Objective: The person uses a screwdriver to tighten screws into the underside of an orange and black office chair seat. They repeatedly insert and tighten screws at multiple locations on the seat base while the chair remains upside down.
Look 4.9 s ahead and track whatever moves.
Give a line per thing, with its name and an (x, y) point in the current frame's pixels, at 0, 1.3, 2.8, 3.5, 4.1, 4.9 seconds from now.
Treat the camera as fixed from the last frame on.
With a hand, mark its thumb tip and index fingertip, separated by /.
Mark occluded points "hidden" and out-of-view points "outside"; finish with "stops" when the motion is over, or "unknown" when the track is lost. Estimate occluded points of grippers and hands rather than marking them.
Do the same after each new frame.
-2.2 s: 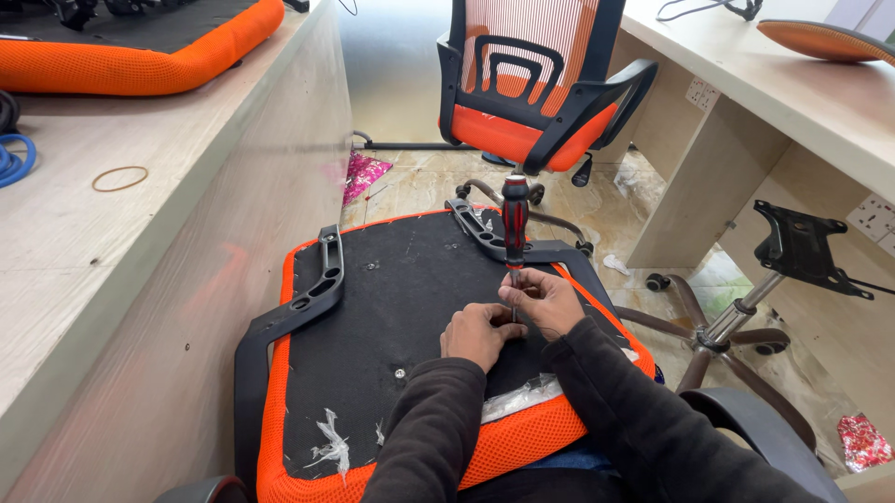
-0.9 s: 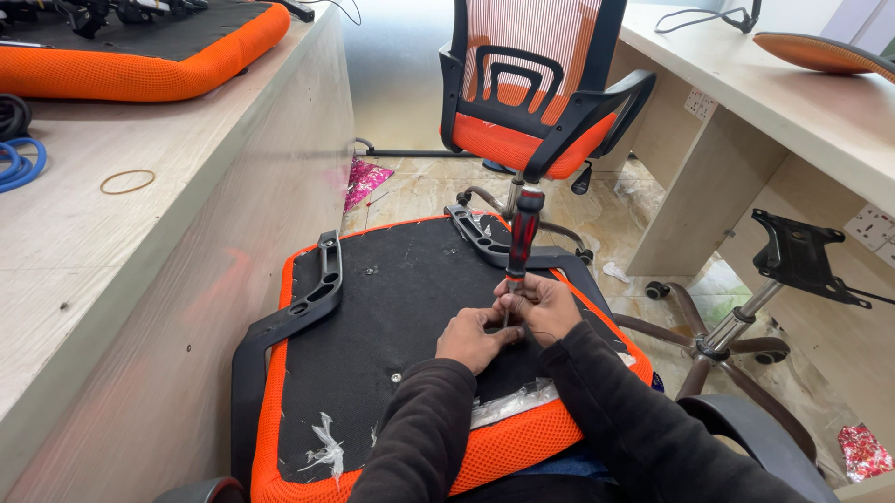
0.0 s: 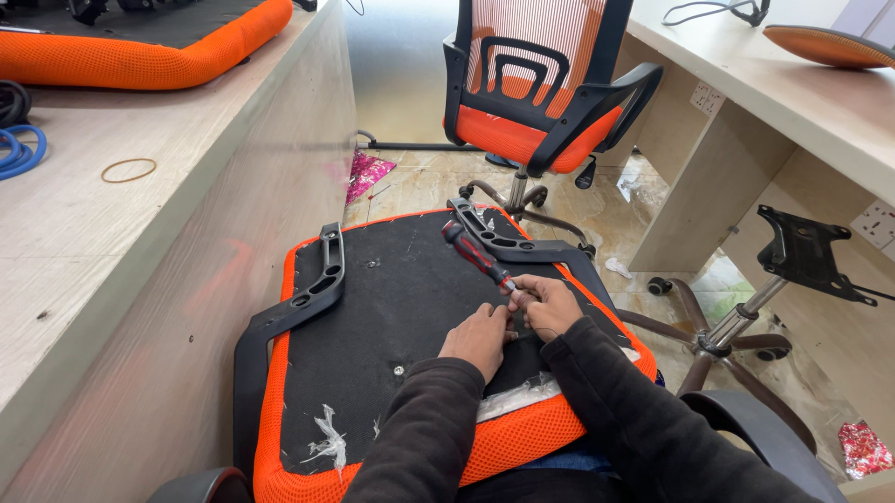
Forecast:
red and black screwdriver: (484, 265) (414, 353) stops
left hand: (509, 336)/(502, 322) (451, 279)/(463, 271) (498, 329)/(491, 322) (497, 331)/(499, 323) (503, 334)/(501, 323) (512, 337)/(505, 324)
right hand: (515, 293)/(502, 291) (458, 317)/(459, 324) (510, 326)/(503, 315) stops

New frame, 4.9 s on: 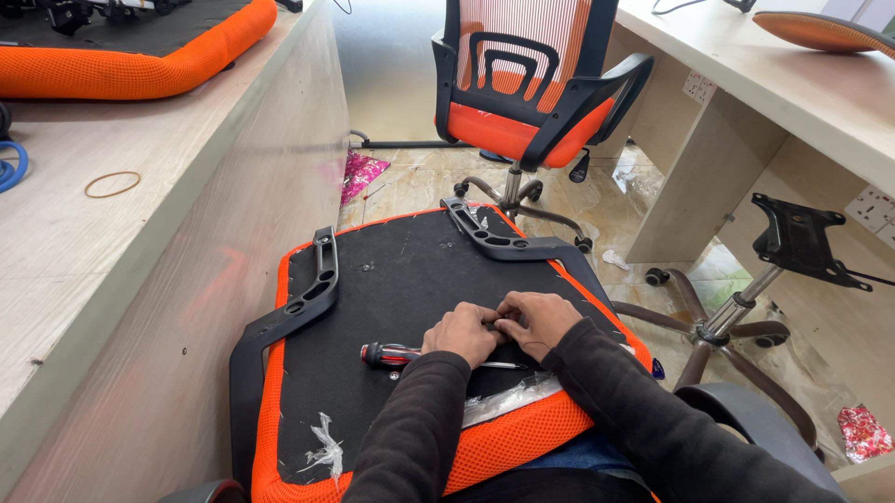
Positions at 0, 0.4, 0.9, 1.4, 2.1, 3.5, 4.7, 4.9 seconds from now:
red and black screwdriver: (408, 356) (408, 356) (408, 356) (408, 356) (408, 356) (408, 356) (507, 236) (523, 245)
left hand: (505, 336)/(499, 322) (499, 328)/(497, 317) (501, 329)/(497, 319) (497, 328)/(498, 315) (510, 337)/(498, 321) (463, 284)/(452, 275) (497, 320)/(498, 319) (515, 331)/(498, 322)
right hand: (500, 324)/(503, 311) (501, 321)/(521, 319) (496, 323)/(522, 323) (496, 326)/(516, 317) (501, 322)/(510, 316) (490, 328)/(499, 311) (506, 284)/(503, 254) (505, 286)/(505, 268)

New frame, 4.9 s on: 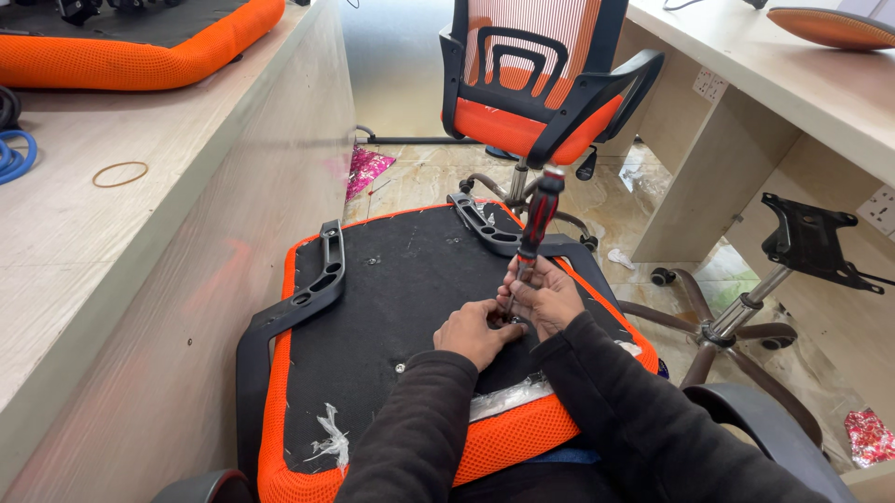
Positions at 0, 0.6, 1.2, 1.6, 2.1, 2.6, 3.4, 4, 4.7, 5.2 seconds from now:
red and black screwdriver: (531, 243) (528, 236) (530, 250) (528, 243) (525, 236) (535, 244) (521, 241) stops
left hand: (522, 329)/(505, 319) (522, 327)/(510, 320) (528, 324)/(514, 315) (524, 325)/(512, 309) (516, 313)/(520, 301) (516, 316)/(525, 311) (517, 316)/(517, 304) (515, 315)/(521, 311) (513, 317)/(519, 309) (512, 315)/(515, 304)
right hand: (513, 283)/(513, 265) (516, 278)/(512, 264) (511, 289)/(516, 279) (515, 286)/(513, 278) (518, 279)/(508, 272) (517, 285)/(505, 275) (515, 287)/(515, 284) (516, 281)/(506, 274) stops

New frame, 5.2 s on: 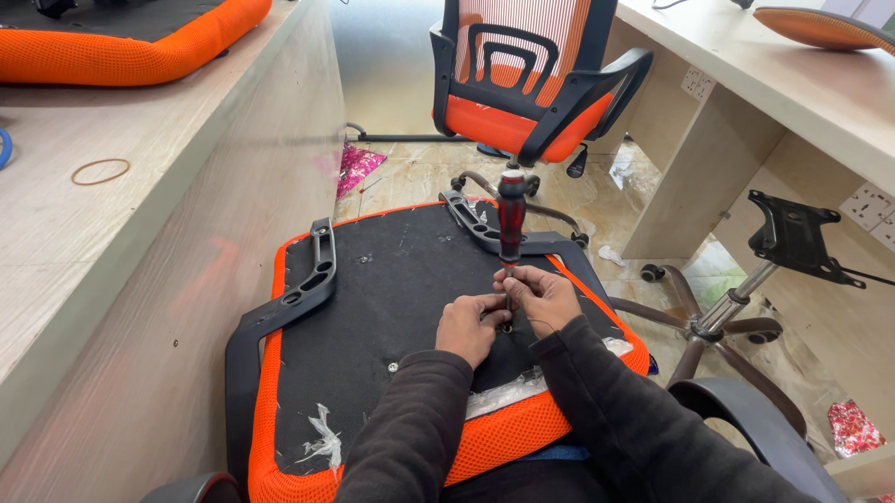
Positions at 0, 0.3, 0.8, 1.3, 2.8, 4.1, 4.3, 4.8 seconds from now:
red and black screwdriver: (510, 239) (503, 243) (518, 244) (528, 248) (513, 244) stops

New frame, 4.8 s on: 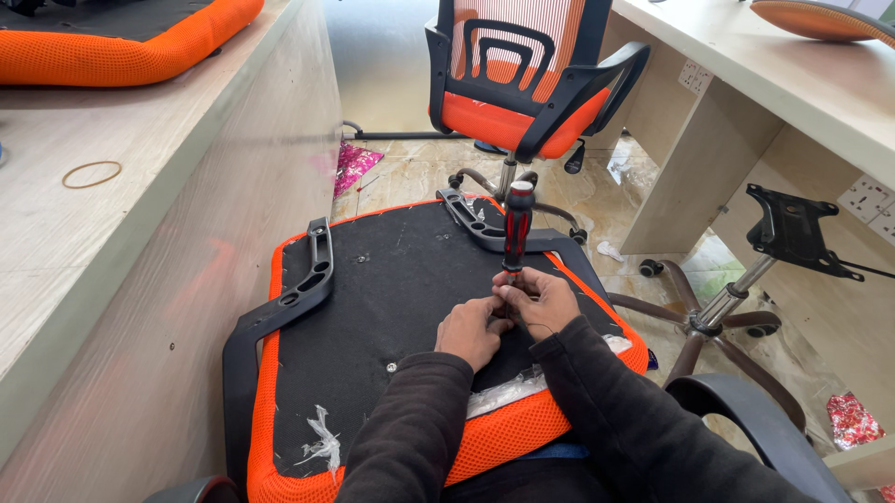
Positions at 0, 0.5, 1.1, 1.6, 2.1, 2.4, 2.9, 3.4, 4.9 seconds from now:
red and black screwdriver: (515, 246) (514, 247) (506, 250) (506, 245) (543, 237) (440, 258) (386, 275) (366, 288) (360, 283)
left hand: (508, 324)/(509, 314) (514, 324)/(505, 314) (509, 321)/(510, 315) (508, 319)/(510, 315) (397, 283)/(405, 287) (343, 321)/(358, 305) (375, 355)/(387, 332) (383, 359)/(389, 347) (395, 365)/(391, 358)
right hand: (501, 289)/(497, 283) (506, 289)/(503, 285) (506, 266)/(492, 258) (508, 266)/(490, 250) (533, 249)/(518, 245) (437, 270)/(424, 267) (383, 293)/(372, 288) (374, 303)/(354, 308) (375, 327)/(361, 324)

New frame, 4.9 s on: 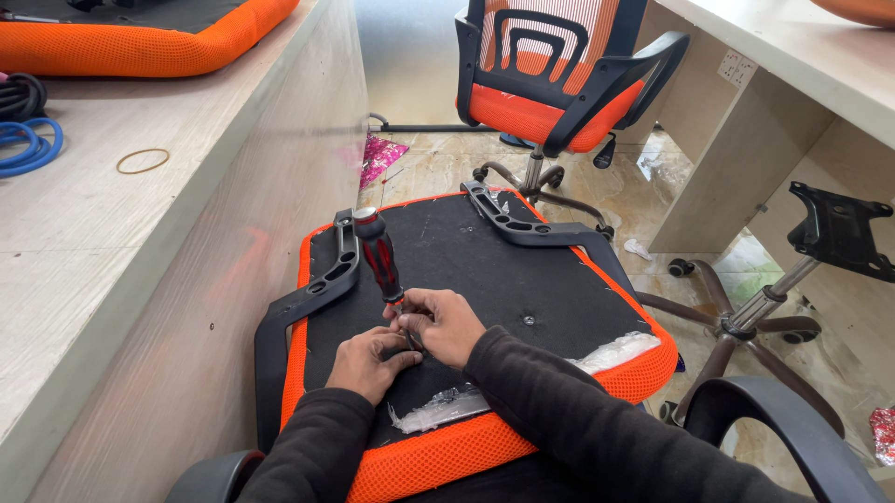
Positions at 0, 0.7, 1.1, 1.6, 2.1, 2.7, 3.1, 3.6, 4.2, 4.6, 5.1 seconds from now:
left hand: (418, 356)/(415, 350) (420, 360)/(407, 355) (420, 356)/(412, 346) (416, 355)/(417, 345) (418, 356)/(414, 346) (421, 358)/(413, 351) (417, 358)/(412, 344) (421, 359)/(414, 342) (418, 351)/(419, 341) (419, 351)/(422, 341) (410, 344)/(413, 331)

